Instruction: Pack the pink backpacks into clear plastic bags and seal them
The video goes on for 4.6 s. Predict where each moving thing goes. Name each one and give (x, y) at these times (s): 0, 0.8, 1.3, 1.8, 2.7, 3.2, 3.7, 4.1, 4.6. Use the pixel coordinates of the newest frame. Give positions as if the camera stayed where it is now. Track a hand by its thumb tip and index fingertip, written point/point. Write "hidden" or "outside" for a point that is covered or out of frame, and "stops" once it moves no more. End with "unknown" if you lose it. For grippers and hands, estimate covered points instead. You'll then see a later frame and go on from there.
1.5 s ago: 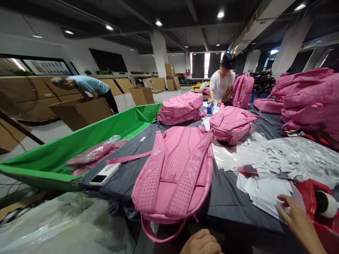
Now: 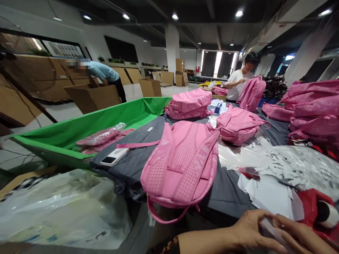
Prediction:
small translucent plastic bag: (271, 230) (218, 237) (221, 227) (223, 219) (194, 211) (196, 210) (195, 218) (194, 225) hidden
left hand: outside/(273, 221) (209, 242)/(217, 231) (206, 215)/(196, 205) (193, 209)/(195, 216) (182, 221)/(175, 210) unknown
right hand: (275, 231)/(272, 232) (223, 225)/(226, 231) unknown

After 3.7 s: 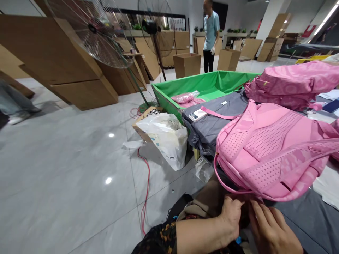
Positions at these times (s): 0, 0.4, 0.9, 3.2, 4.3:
small translucent plastic bag: (261, 214) (261, 221) hidden hidden (261, 225)
left hand: (251, 196)/(251, 195) (252, 195)/(243, 189) (255, 199)/(250, 202) unknown
right hand: (258, 215)/(247, 202) (257, 212)/(256, 206) (259, 207)/(254, 203) unknown

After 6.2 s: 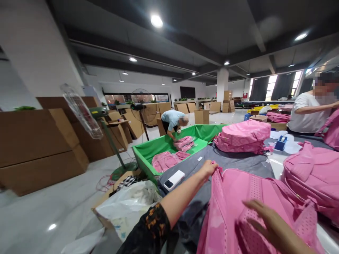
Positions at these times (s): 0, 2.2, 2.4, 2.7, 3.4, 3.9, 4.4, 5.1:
pink backpack: (254, 215) (254, 211) (254, 211) (252, 212) (241, 206) (240, 215) (252, 245) (248, 214)
left hand: (217, 161)/(216, 163) (297, 212)/(295, 214) (317, 221)/(308, 195) (309, 203)/(311, 204) (232, 169)/(230, 170) (239, 178)/(238, 177) (240, 206)/(238, 199) (257, 212)/(251, 194)
right hand: (249, 218)/(242, 204) (320, 209)/(332, 211) outside unknown

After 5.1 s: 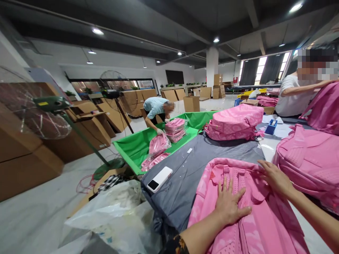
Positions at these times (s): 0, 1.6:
pink backpack: (244, 208) (253, 222)
left hand: (255, 209)/(247, 188) (252, 226)/(252, 211)
right hand: (260, 174)/(254, 168) outside

